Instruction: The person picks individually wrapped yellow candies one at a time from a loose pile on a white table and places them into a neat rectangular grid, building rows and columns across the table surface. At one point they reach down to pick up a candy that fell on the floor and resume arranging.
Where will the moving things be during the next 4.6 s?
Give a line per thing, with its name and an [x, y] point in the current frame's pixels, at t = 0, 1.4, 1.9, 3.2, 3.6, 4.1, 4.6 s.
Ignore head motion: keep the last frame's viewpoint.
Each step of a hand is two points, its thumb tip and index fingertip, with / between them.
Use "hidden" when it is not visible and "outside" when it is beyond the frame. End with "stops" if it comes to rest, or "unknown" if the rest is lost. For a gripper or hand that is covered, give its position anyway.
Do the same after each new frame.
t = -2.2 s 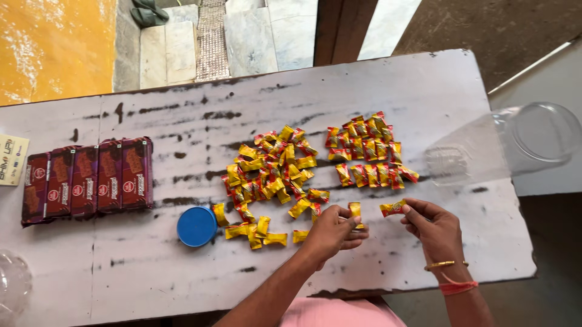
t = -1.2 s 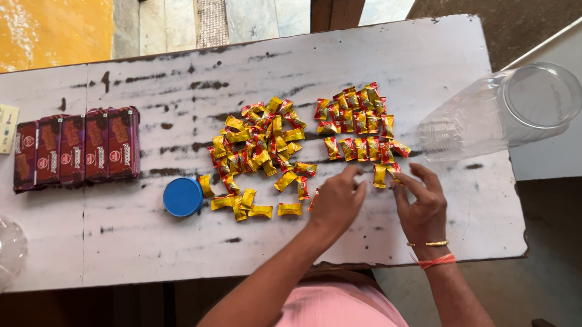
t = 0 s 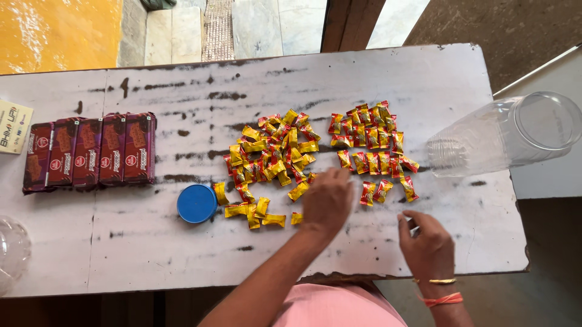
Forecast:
yellow wrapped candy: [314, 178] [361, 196] [361, 194] hidden [361, 195] stops
yellow wrapped candy: hidden hidden hidden hidden [298, 167] [322, 192] [306, 171]
left hand: [355, 182]/[346, 178] [334, 199]/[324, 185] [307, 176]/[313, 167] [317, 155]/[314, 156] [311, 166]/[309, 156] [311, 193]/[321, 189] [301, 180]/[304, 177]
right hand: [401, 217]/[406, 213] [340, 228]/[340, 213] [349, 216]/[352, 201] [344, 188]/[344, 172] [351, 208]/[352, 198] [394, 167]/[388, 154] [381, 125]/[385, 106]

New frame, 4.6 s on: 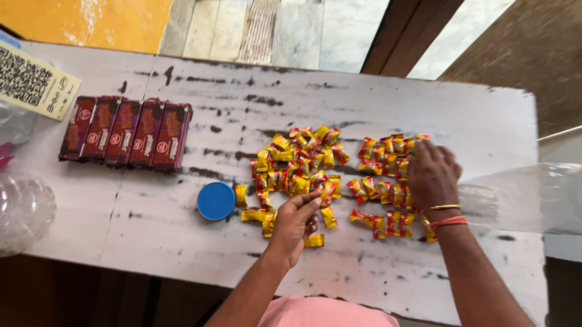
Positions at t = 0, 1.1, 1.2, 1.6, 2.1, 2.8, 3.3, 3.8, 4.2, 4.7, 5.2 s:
yellow wrapped candy: [406, 223] [406, 223] [406, 223] [406, 223] [406, 223] [406, 223] [406, 223] [397, 219] [395, 218] [395, 218] hidden
yellow wrapped candy: [429, 229] [429, 229] [429, 229] [429, 229] [429, 229] [429, 229] [429, 229] [429, 229] [424, 225] [407, 222] hidden
yellow wrapped candy: hidden [417, 207] [416, 218] [410, 242] [375, 251] [387, 254] [387, 244] [396, 251] [420, 252] [422, 259] outside
yellow wrapped candy: [379, 227] [379, 227] [379, 227] [379, 227] [373, 226] [377, 215] [373, 210] [373, 210] [372, 211] [372, 211] hidden
yellow wrapped candy: [326, 193] [361, 193] [364, 193] [363, 191] [363, 191] [363, 191] [363, 191] [363, 191] [363, 191] [363, 191] hidden
left hand: [318, 200]/[321, 197] [359, 199]/[362, 188] [366, 197]/[368, 182] [357, 230]/[351, 221] [355, 240]/[356, 222] [359, 234]/[363, 210] [365, 234]/[372, 215] [365, 238]/[375, 220] [364, 238]/[372, 219] [345, 244]/[349, 220] outside
right hand: [409, 159]/[416, 141] [415, 215]/[425, 204] [411, 224]/[423, 210] [405, 249]/[418, 234] [376, 263]/[378, 228] [385, 259]/[394, 222] [386, 249]/[389, 213] [396, 256]/[401, 221] [421, 256]/[433, 226] [422, 264]/[438, 242] outside

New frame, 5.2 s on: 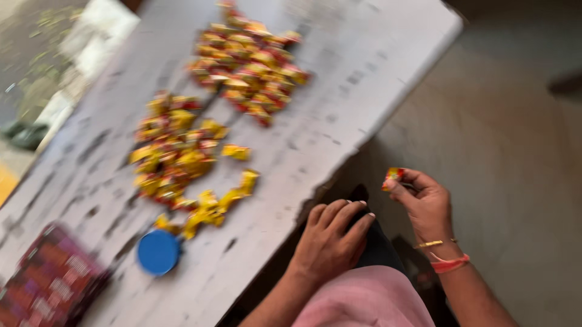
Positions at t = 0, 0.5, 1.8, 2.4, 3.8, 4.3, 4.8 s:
yellow wrapped candy: [393, 178] [388, 205] [375, 176] [375, 176] [372, 191] [348, 194] [292, 155]
left hand: [360, 236]/[368, 217] [352, 224]/[350, 213] [362, 206]/[359, 183] [363, 206]/[356, 184] [373, 193]/[372, 185] [279, 208]/[254, 205] [280, 219]/[217, 202]
right hand: [392, 183]/[393, 172] [385, 198]/[388, 198] [384, 205]/[379, 184] [383, 195]/[374, 182] [369, 194]/[366, 188] [356, 201]/[352, 189] [293, 164]/[291, 158]

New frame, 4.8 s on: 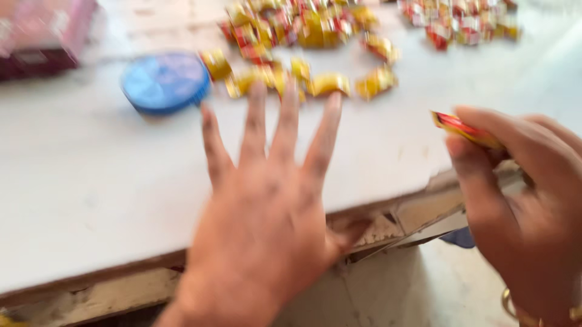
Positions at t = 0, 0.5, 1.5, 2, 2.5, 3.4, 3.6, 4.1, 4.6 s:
yellow wrapped candy: [466, 131] [495, 125] [535, 118] [528, 85] hidden hidden hidden hidden hidden
left hand: [361, 227]/[322, 99] [377, 239]/[330, 146] [444, 145]/[424, 102] [461, 141]/[447, 95] [477, 141]/[458, 96] [401, 53]/[389, 42] [407, 52]/[394, 41] [407, 48]/[386, 55] [392, 24]/[374, 29]
right hand: [458, 146]/[471, 128] [427, 109]/[424, 90] [541, 143]/[539, 115] [533, 100]/[536, 76] [512, 77]/[513, 62] [492, 11]/outside [456, 22]/[446, 11] [466, 34]/[453, 19] [460, 41]/[451, 24]

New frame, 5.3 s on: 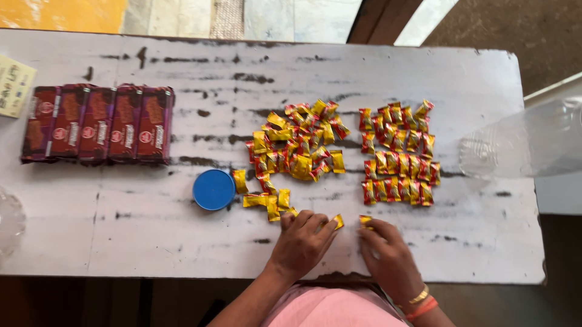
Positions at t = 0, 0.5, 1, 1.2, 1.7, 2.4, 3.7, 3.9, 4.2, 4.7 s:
yellow wrapped candy: [337, 222] [368, 227] [377, 217] [370, 212] stops
yellow wrapped candy: [366, 222] [406, 230] [393, 215] [392, 217] [382, 213] stops
yellow wrapped candy: [339, 127] [339, 127] [339, 127] [339, 127] [339, 127] [344, 129] [392, 217] stops
yellow wrapped candy: [337, 162] [337, 162] [337, 162] [337, 162] [337, 162] [337, 162] [337, 162] [337, 162] [339, 158] [349, 190]
left hand: [334, 237]/[336, 221] [377, 246]/[360, 226] [380, 233]/[369, 218] [375, 222]/[359, 230] [374, 226]/[355, 222] [334, 135]/[342, 129] [357, 223]/[359, 208] [346, 214]/[353, 196] [339, 175]/[343, 163] [345, 202]/[344, 190]
right hand: [363, 244]/[361, 230] [410, 239]/[415, 232] [389, 224]/[401, 213] [390, 222]/[400, 211] [382, 223]/[389, 206] [404, 212]/[410, 205] [409, 217]/[410, 215] [424, 214]/[414, 216] [423, 215]/[413, 221] [420, 222]/[415, 223]

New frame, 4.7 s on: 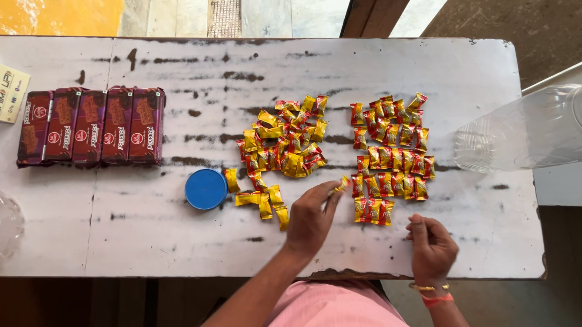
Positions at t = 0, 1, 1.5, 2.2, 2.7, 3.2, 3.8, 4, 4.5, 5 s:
yellow wrapped candy: [341, 186] [397, 215] stops
yellow wrapped candy: hidden [313, 153] [360, 203] [407, 217] stops
yellow wrapped candy: hidden hidden [320, 172] [322, 174] [407, 219] [417, 218] stops
yellow wrapped candy: [357, 114] [357, 114] [357, 114] [357, 114] [357, 114] [357, 114] [355, 117] [354, 118] [320, 105] [320, 105]
left hand: [338, 199]/[337, 186] [309, 170]/[316, 158] [358, 190]/[353, 192] [322, 189]/[329, 177] [403, 240]/[405, 236] [356, 199]/[357, 183] [365, 145]/[362, 118] [355, 145]/[357, 124] [309, 146]/[293, 122] [297, 144]/[287, 126]
right hand: [416, 216]/[412, 218] [415, 211]/[410, 220] [396, 225]/[392, 211] [415, 218]/[417, 220] [420, 224]/[411, 214] [431, 214]/[433, 213] [396, 141]/[412, 115] [397, 145]/[405, 117] [380, 197]/[381, 174] [299, 233]/[289, 212]

